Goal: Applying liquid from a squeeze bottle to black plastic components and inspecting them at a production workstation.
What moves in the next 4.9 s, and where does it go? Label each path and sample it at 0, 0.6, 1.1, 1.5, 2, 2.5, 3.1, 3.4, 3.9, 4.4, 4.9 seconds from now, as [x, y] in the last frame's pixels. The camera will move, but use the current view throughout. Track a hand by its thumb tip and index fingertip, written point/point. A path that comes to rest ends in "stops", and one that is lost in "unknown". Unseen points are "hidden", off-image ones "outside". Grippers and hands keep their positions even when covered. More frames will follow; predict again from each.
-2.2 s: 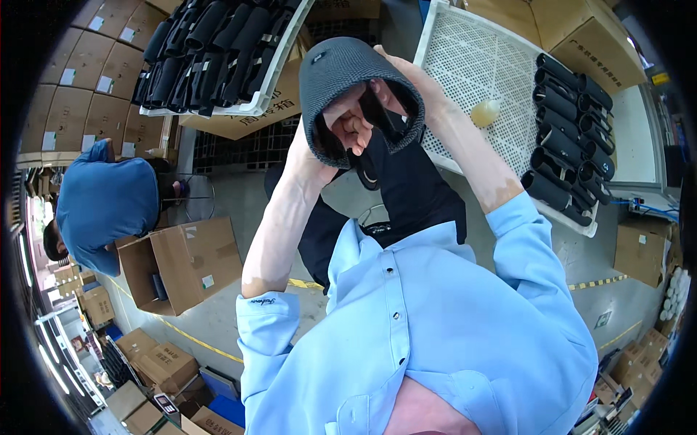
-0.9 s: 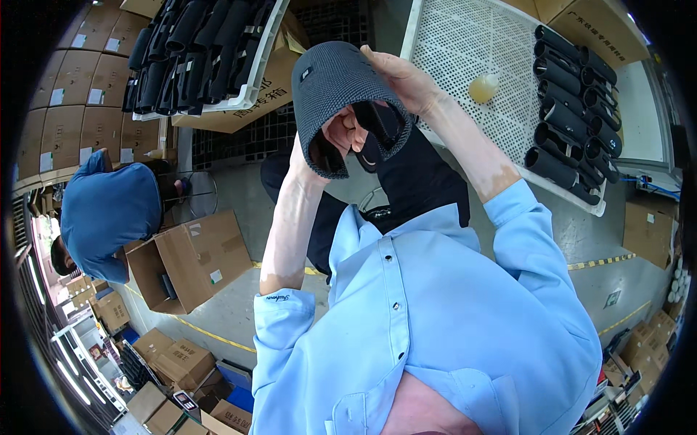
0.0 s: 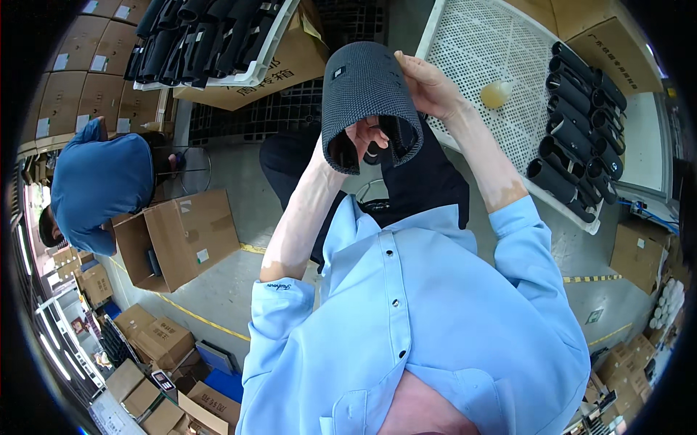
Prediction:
black fabric-covered speaker shell: [369, 98] [378, 89] [370, 86] [336, 82] [302, 71] [289, 67] [305, 56] [307, 65] [293, 63] [285, 83] [287, 88]
squeeze bottle of yellowish liquid: [495, 95] [495, 95] [495, 95] [495, 95] [495, 95] [495, 95] [499, 94] [494, 93] [462, 113] [407, 158] [397, 159]
left hand: [355, 91]/[374, 82] [371, 91]/[386, 92] [369, 91]/[382, 88] [372, 106]/[373, 85] [248, 75]/[286, 78] [246, 50]/[275, 55] [260, 36]/[285, 48] [266, 41]/[288, 53] [258, 46]/[282, 58] [242, 74]/[279, 72] [244, 81]/[274, 76]
right hand: [398, 54]/[379, 66] [405, 54]/[381, 62] [404, 51]/[382, 58] [404, 59]/[384, 59] [335, 105]/[340, 93] [425, 105]/[424, 93] [512, 103]/[490, 88] [508, 94]/[487, 85] [418, 146]/[486, 71] [366, 181]/[426, 124] [367, 175]/[409, 129]

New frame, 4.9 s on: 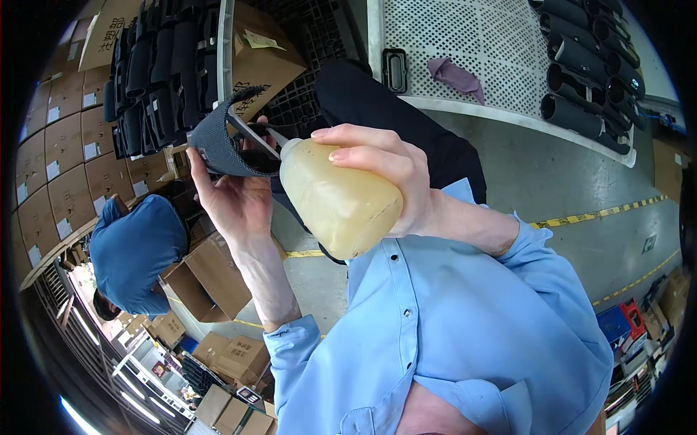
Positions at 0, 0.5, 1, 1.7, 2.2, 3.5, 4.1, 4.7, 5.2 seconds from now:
black fabric-covered speaker shell: [234, 135] [242, 140] [242, 138] [244, 138] [248, 138] [260, 136] stops
squeeze bottle of yellowish liquid: [338, 194] [349, 202] [342, 194] [351, 199] [349, 202] hidden [357, 206] [356, 203] [352, 202]
left hand: [188, 156]/[221, 126] [196, 156]/[229, 128] [198, 154]/[228, 127] [198, 153]/[232, 123] [203, 153]/[232, 125] [213, 148]/[244, 124] [213, 150]/[240, 128] [215, 147]/[248, 122] [216, 149]/[247, 124]
right hand: [322, 211]/[335, 157] [343, 207]/[336, 183] [341, 203]/[335, 186] [346, 207]/[345, 178] [347, 206]/[338, 183] unknown

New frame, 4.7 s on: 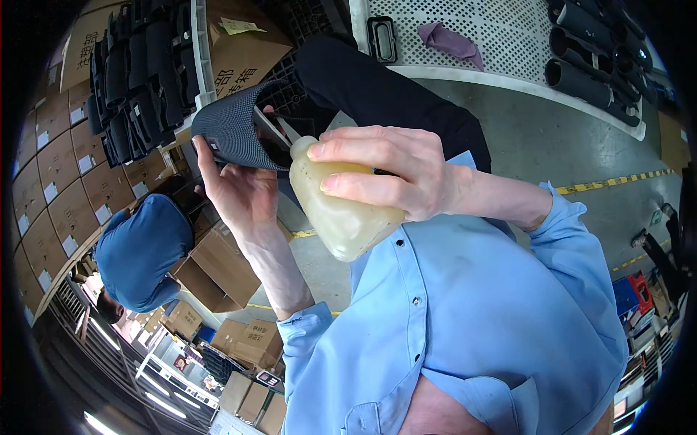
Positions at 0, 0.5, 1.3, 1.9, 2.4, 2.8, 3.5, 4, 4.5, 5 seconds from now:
black fabric-covered speaker shell: [242, 127] [243, 128] [246, 126] [248, 125] [252, 126] [241, 128] [204, 125] [204, 129] [182, 139] [210, 136]
squeeze bottle of yellowish liquid: [343, 196] [339, 194] [341, 193] [343, 193] [350, 195] [491, 155] [485, 71] [464, 66] [471, 67] [496, 44]
left hand: [195, 147]/[228, 114] [197, 149]/[228, 117] [203, 145]/[232, 115] [203, 146]/[234, 115] [205, 143]/[239, 112] [193, 148]/[227, 114] [162, 154]/[187, 103] [161, 156]/[197, 106] [145, 156]/[175, 96] [166, 156]/[195, 98]

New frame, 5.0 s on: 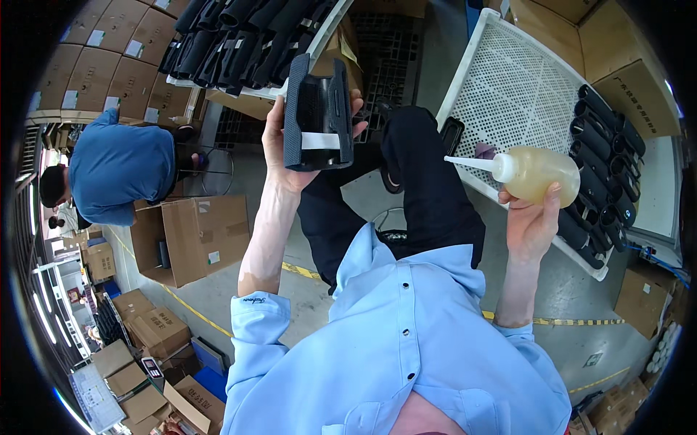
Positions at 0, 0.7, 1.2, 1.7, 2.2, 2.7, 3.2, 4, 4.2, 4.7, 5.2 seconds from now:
black fabric-covered speaker shell: [318, 114] [321, 118] [331, 123] [324, 119] [331, 122] [334, 124] [330, 128] [337, 132] [322, 136] [307, 86] [345, 83]
squeeze bottle of yellowish liquid: [536, 175] [521, 175] [518, 179] [506, 185] stops
left hand: [275, 96]/[328, 78] [310, 150]/[320, 82] [316, 147]/[330, 85] [316, 137]/[320, 88] [316, 148]/[324, 85] [326, 161]/[323, 88] [327, 173]/[320, 97] [329, 170]/[326, 97] [333, 161]/[318, 92] [297, 42]/[294, 49] [360, 39]/[353, 62]
right hand: [550, 187]/[539, 154] [534, 186]/[538, 144] [529, 191]/[534, 149] [514, 197]/[524, 152] [513, 195]/[523, 153] [515, 194]/[519, 150] [528, 194]/[518, 152] [517, 193]/[515, 152] [521, 193]/[514, 152] [526, 192]/[516, 151] [513, 197]/[527, 143]

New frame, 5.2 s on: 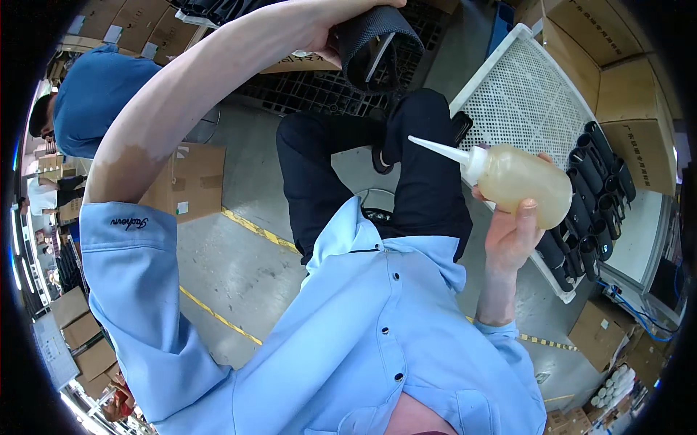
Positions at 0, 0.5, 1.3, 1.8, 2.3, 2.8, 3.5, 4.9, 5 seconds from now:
black fabric-covered speaker shell: [377, 48] [391, 54] [403, 57] [412, 57] [408, 62] [410, 62] [406, 63] [367, 20] [369, 25]
squeeze bottle of yellowish liquid: [518, 184] [495, 159] [491, 131] [481, 139] [488, 140] [474, 150] [470, 171] [552, 167] [549, 161]
left hand: [411, 9]/[388, 31] [428, 19]/[397, 36] [427, 22]/[398, 39] [376, 19]/[374, 38] [443, 25]/[405, 39] [440, 38]/[399, 53] [435, 39]/[399, 56] outside/[340, 6] outside/[343, 13]
right hand: [527, 201]/[544, 156] [455, 182]/[546, 131] [453, 155]/[530, 97] [447, 157]/[518, 97] [450, 156]/[523, 100] [441, 167]/[507, 112] [435, 181]/[502, 138] [586, 199]/[554, 136] [578, 187]/[559, 137]

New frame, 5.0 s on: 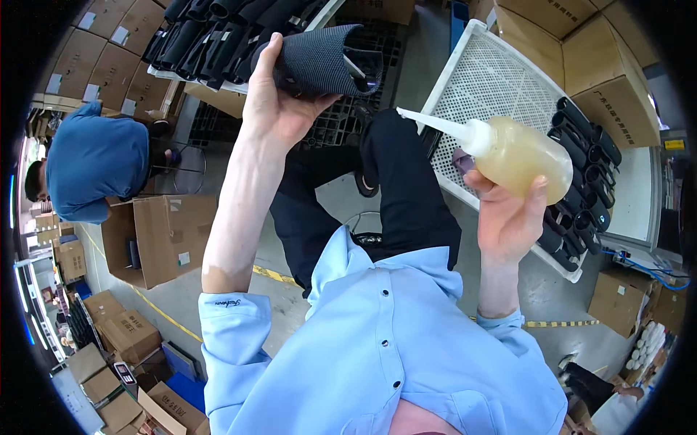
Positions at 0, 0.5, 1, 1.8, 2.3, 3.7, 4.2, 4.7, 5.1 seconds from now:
black fabric-covered speaker shell: [321, 62] [326, 60] [298, 67] [219, 129] [187, 138] [173, 23] [183, 47] stops
squeeze bottle of yellowish liquid: [518, 158] [501, 132] [576, 180] [412, 138] [392, 133] [382, 109] [380, 110] [374, 105] [498, 165]
left hand: [282, 39]/[296, 53] [283, 38]/[298, 56] [259, 48]/[273, 64] [186, 127]/[220, 114] [169, 138]/[187, 122] [161, 40]/[159, 46] [175, 66]/[160, 74] [215, 72]/[209, 69] [188, 99]/[177, 106]
right hand: [551, 177]/[526, 130] [530, 140]/[493, 116] [582, 182]/[556, 126] [434, 129]/[396, 124] [409, 121]/[374, 122] [402, 95]/[363, 95] [404, 98]/[362, 98] [395, 102]/[368, 94] [511, 167]/[492, 159]

